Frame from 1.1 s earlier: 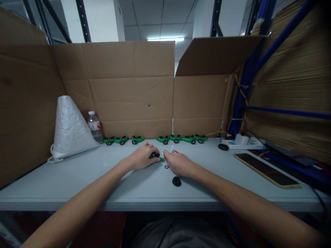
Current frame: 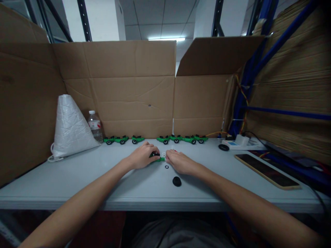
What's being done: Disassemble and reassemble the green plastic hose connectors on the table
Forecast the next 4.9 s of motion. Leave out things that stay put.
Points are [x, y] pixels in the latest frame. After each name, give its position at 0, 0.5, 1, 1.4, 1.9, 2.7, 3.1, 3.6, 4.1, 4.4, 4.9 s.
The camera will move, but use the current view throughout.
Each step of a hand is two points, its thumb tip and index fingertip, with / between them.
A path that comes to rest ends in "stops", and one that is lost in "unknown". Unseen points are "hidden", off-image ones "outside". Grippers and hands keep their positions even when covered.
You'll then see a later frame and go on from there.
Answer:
left hand: [161, 158]/[159, 155] [161, 158]/[159, 156] [161, 158]/[159, 156] [161, 158]/[159, 156] [161, 158]/[159, 156] [162, 156]/[160, 153] [163, 155]/[160, 154] stops
right hand: [167, 159]/[167, 160] [167, 159]/[167, 159] [169, 159]/[166, 160] [171, 161]/[167, 161] [173, 160]/[167, 158] [162, 155]/[164, 153] [162, 154]/[164, 152] [162, 153]/[164, 151] [160, 149]/[165, 156] [160, 150]/[164, 155] [161, 149]/[165, 153]

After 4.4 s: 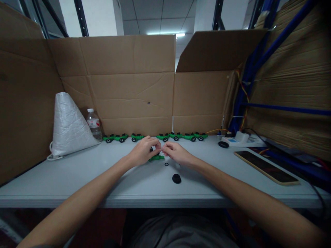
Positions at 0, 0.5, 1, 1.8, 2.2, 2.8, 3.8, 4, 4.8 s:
right hand: [160, 147]/[164, 153] [160, 147]/[164, 151] [163, 148]/[164, 151] [163, 148]/[164, 150] [163, 148]/[164, 150] [161, 150]/[162, 152] [163, 151]/[163, 153] stops

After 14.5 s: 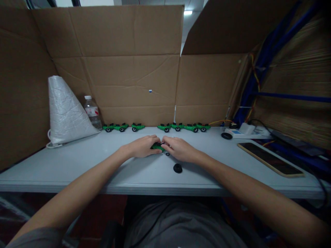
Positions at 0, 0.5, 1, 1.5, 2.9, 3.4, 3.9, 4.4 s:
right hand: [163, 146]/[164, 147] [163, 145]/[164, 147] [163, 142]/[164, 145] [164, 141]/[165, 145] [166, 140]/[165, 143] [165, 136]/[165, 141] [164, 143]/[161, 139] [163, 144]/[160, 140]

